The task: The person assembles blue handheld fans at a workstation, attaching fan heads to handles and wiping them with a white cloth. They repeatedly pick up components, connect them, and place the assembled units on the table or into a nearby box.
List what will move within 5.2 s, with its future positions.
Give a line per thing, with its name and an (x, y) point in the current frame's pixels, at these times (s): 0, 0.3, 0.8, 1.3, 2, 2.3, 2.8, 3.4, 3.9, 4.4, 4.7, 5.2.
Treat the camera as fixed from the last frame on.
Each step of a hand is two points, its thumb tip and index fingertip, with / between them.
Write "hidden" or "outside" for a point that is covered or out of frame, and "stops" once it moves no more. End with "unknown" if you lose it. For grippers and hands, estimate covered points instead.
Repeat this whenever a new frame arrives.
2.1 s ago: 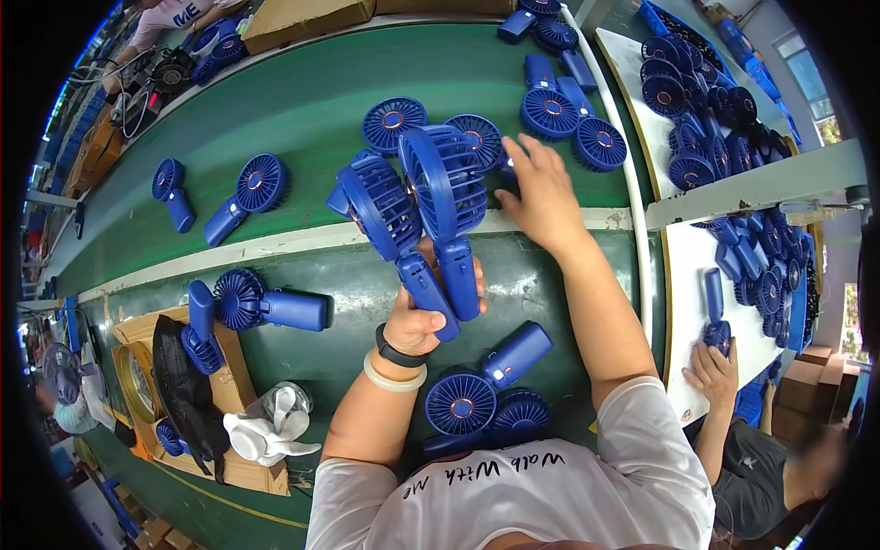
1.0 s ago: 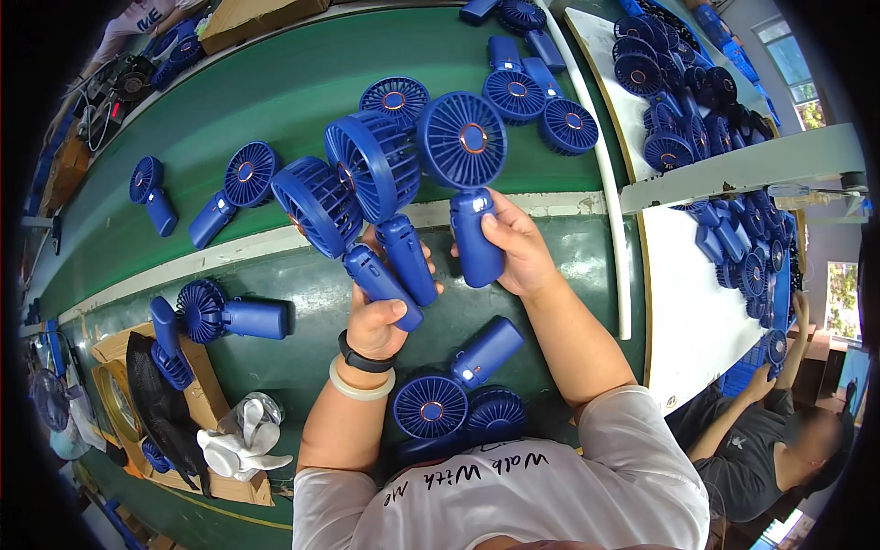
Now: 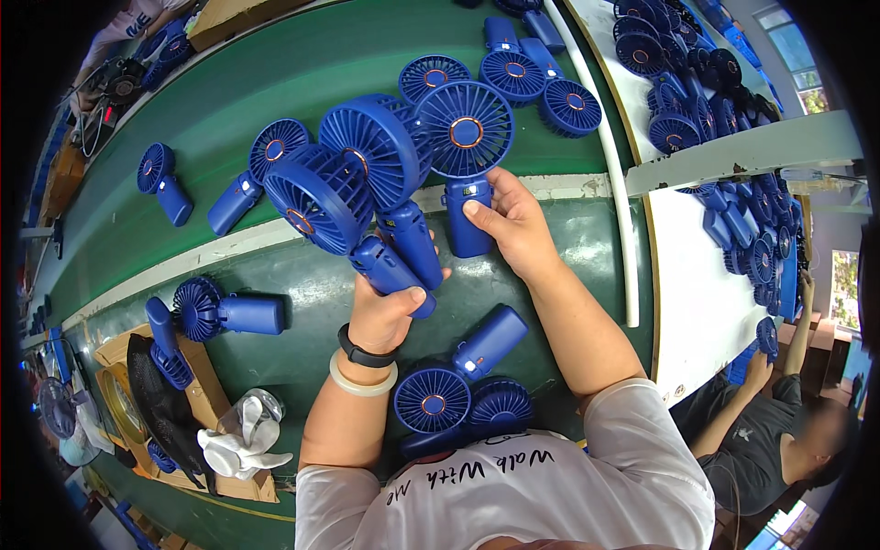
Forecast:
pair of blue handheld fans: (363, 206) (379, 205) (452, 227) (447, 179) (647, 261) (733, 238) (718, 242) stops
blue handheld fan: (466, 165) (473, 161) (414, 136) (536, 179) (682, 294) (735, 281) (716, 293) stops
blue handheld fan: (455, 377) (455, 377) (455, 377) (455, 377) (455, 377) (455, 377) (455, 377) (486, 244) (460, 234) (426, 230) (416, 219) (399, 212)
blue handheld fan: (480, 418) (480, 418) (480, 418) (480, 418) (480, 418) (480, 418) (480, 418) (480, 418) (480, 418) (473, 418) (509, 331) (515, 311)
left hand: (422, 291)/(408, 226) (433, 293)/(413, 223) (488, 324)/(458, 231) (468, 310)/(422, 203) (458, 274)/(448, 218) (463, 263)/(454, 216) (457, 259)/(456, 219) (434, 247)/(415, 194) (468, 297)/(487, 236) (468, 293)/(459, 219) (459, 277)/(438, 205) (431, 262)/(435, 204)
right hand: (466, 206)/(463, 169) (468, 202)/(468, 163) (461, 292)/(444, 192) (562, 180)/(440, 185) (712, 320)/(650, 246) (738, 287)/(721, 274) (528, 343)/(500, 321) (552, 289)/(519, 273) (508, 297)/(483, 279) (506, 428)/(474, 390) (583, 310)/(575, 289) (547, 361)/(548, 326)

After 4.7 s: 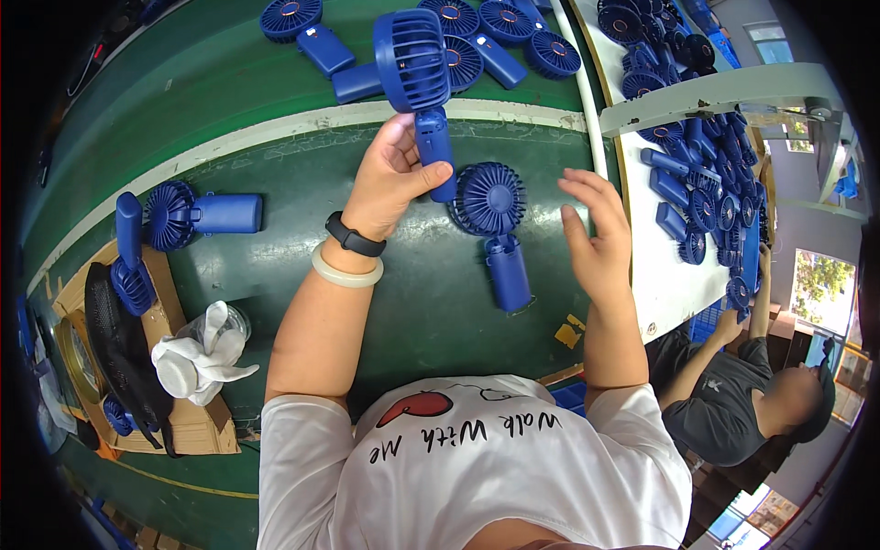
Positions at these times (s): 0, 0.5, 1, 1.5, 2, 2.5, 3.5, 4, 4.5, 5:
blue handheld fan: (424, 99) (410, 91) (404, 103) (406, 105) (400, 103) (383, 108) (391, 123) (391, 120) (390, 120) (350, 109)
blue handheld fan: (496, 228) (494, 230) (500, 204) (531, 219) (506, 74) (500, 92) (481, 114) (473, 117) (466, 105) (381, 98)
left hand: (452, 167)/(433, 109) (429, 146)/(431, 108) (431, 146)/(414, 117) (427, 142)/(411, 114) (418, 142)/(405, 115) (399, 143)/(390, 117) (445, 187)/(433, 154) (444, 188)/(428, 132) (447, 190)/(431, 123) (386, 184)/(389, 110)
right hand: (567, 211)/(562, 184) (528, 277)/(528, 243) (521, 251)/(549, 194) (553, 259)/(568, 213) (539, 110)/(485, 101) (538, 123)/(482, 113) (476, 140)/(470, 116) (467, 146)/(464, 122) (464, 152)/(462, 114) (453, 153)/(454, 124)

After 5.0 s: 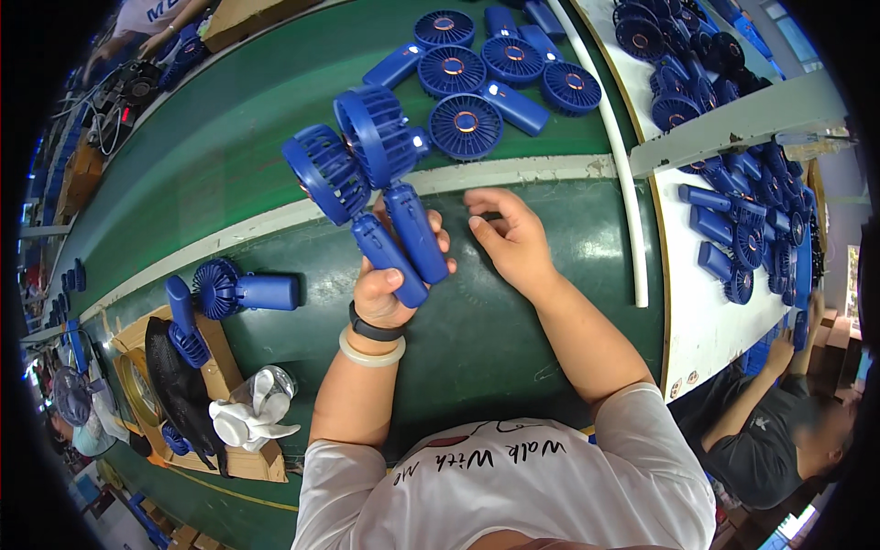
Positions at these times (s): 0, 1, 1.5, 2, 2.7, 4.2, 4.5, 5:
blue handheld fan: (352, 209) (366, 211) (363, 204) (363, 204) (626, 322) hidden hidden hidden
blue handheld fan: (392, 176) (412, 178) (400, 169) (401, 168) (614, 268) hidden hidden hidden
blue handheld fan: (443, 135) (552, 207) (516, 171) (494, 151) (468, 205) (465, 187) (439, 225) (385, 268)
clear bottle with white cloth: (256, 408) (256, 408) (256, 408) (256, 408) (256, 408) (595, 332) (581, 334) (502, 288)
left hand: (396, 279)/(396, 195) (422, 284)/(415, 192) (417, 261)/(400, 181) (416, 264)/(402, 185) (578, 385)/(582, 293) (517, 247)/(498, 209) (465, 308)/(435, 250) (389, 346)/(372, 268)
right hand: (474, 221)/(472, 190) (555, 255)/(575, 208) (576, 217)/(513, 191) (554, 169)/(485, 174) (602, 348)/(587, 293) (568, 362)/(585, 297) (564, 375)/(575, 311) (502, 336)/(506, 315)

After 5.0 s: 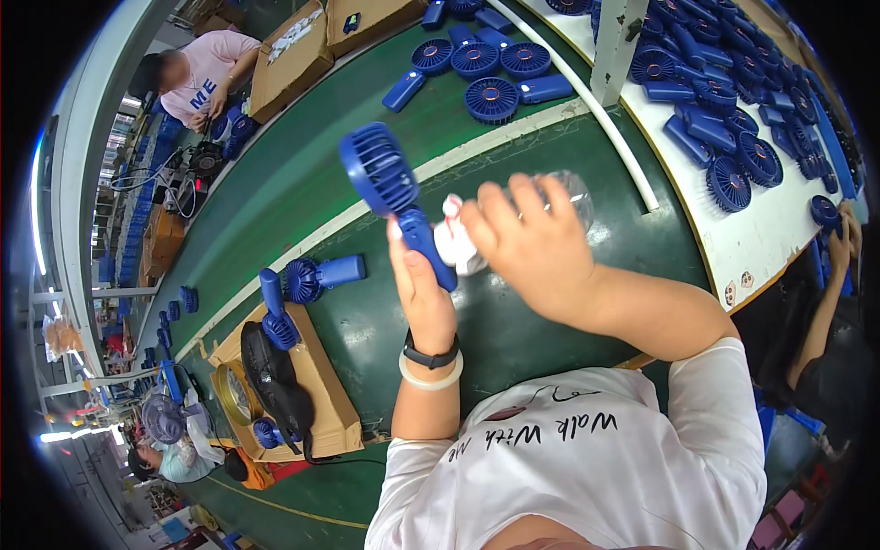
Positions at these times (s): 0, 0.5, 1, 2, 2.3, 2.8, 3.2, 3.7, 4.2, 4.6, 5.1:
blue handheld fan: (397, 201) (388, 212) (388, 218) (429, 304) stops
blue handheld fan: (319, 275) (319, 275) (319, 275) (342, 290) (336, 295) stops
blue handheld fan: (276, 315) (276, 315) (276, 315) (276, 315) (276, 315) (277, 305) (274, 292) (310, 278) (307, 294) (302, 301) (386, 355)
clear bottle with white cloth: (516, 224) (508, 291) (510, 232) (536, 290) (525, 273) (512, 286) (510, 288) (465, 264) (452, 251) (457, 302) (481, 268)
left hand: (408, 251)/(396, 212) (373, 257)/(411, 222) (408, 265)/(398, 229) (381, 302)/(353, 280) (346, 325)/(324, 309) (265, 294)/(277, 290) (320, 334)/(260, 318) (312, 331)/(329, 281) (332, 330)/(317, 289) (307, 337)/(318, 292) (387, 367)/(399, 372)
right hand: (489, 229)/(480, 206) (522, 292)/(490, 264) (484, 247)/(460, 223) (552, 305)/(530, 252) (538, 302)/(525, 233) (522, 321)/(505, 245) (505, 332)/(483, 246) (428, 293)/(407, 274) (390, 303)/(377, 285) (440, 331)/(416, 287) (496, 276)/(484, 223)

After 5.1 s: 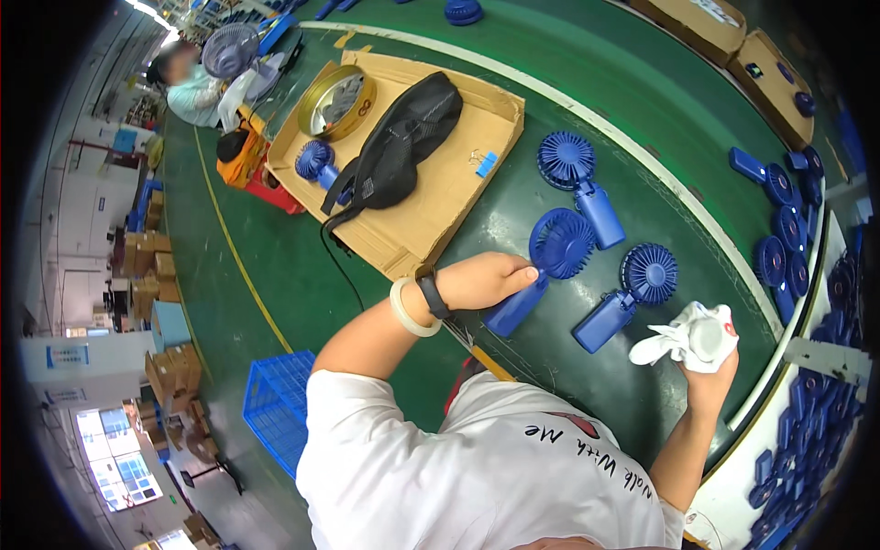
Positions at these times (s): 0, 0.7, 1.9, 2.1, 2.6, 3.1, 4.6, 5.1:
blue handheld fan: (546, 267) (518, 267) stops
blue handheld fan: (323, 169) (323, 169) (276, 131) (417, 88) (630, 151) (662, 175) (627, 268) (569, 204)
clear bottle with white cloth: (694, 340) (703, 335) (711, 346) (689, 330) (678, 295) (683, 315) (665, 312) (638, 273)
left hand: (542, 279)/(527, 285) (505, 338)/(492, 302) (310, 128)/(300, 120) (401, 125)/(440, 105) (592, 198)/(621, 177) (630, 230)/(645, 196) (607, 340)/(641, 279) (555, 273)/(581, 225)
right hand: (676, 346)/(707, 312) (692, 346)/(723, 313) (696, 354)/(736, 326) (666, 343)/(704, 307) (658, 298)/(681, 265) (644, 310)/(655, 286) (635, 343)/(668, 266) (623, 293)/(656, 241)

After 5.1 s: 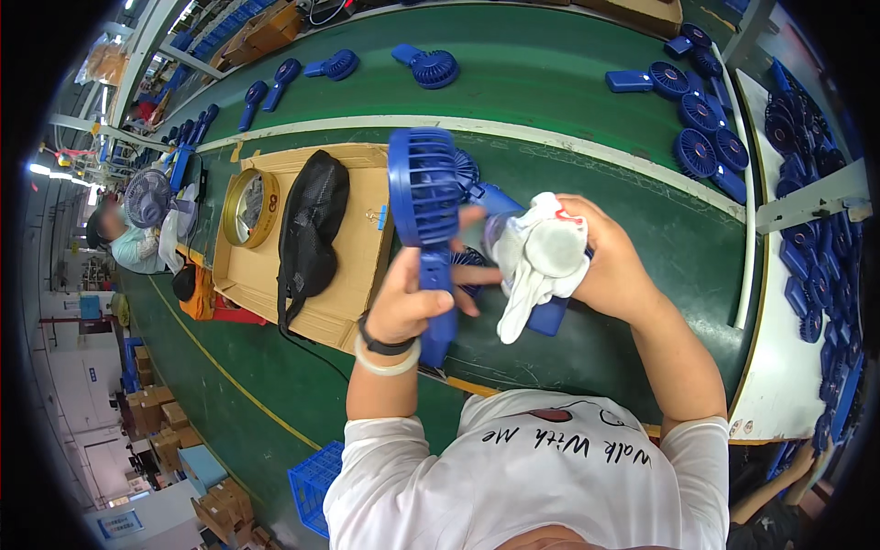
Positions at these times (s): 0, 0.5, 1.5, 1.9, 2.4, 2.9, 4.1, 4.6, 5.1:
blue handheld fan: (561, 282) (561, 282) (561, 282) (561, 282) (698, 337) (666, 308) stops
blue handheld fan: (473, 188) (473, 188) (508, 197) (608, 236) (654, 259) (615, 221) (629, 205) (630, 210) (623, 219)
blue handheld fan: (454, 294) (454, 294) (454, 294) (484, 231) (580, 207) hidden hidden hidden hidden
blue handheld fan: (430, 231) (371, 245) (442, 335) (503, 265) (584, 236) (550, 184) (538, 202) (538, 204) (541, 215)
clear bottle with white cloth: (536, 252) (503, 211) (382, 203) stops
left hand: (451, 294)/(464, 238) (401, 269)/(384, 249) (431, 376)/(446, 328) (498, 301)/(487, 266) (583, 275)/(586, 227) (559, 213)/(552, 183) (548, 239)/(540, 204) (546, 234)/(541, 207) (532, 242)/(552, 214)
right hand: (535, 276)/(541, 213) (504, 236)/(514, 172) (540, 245)/(518, 227) (630, 287)/(622, 274) (691, 323)/(714, 294) (649, 304)/(653, 265) (627, 276)/(619, 229) (632, 252)/(622, 224) (615, 255)/(615, 228)

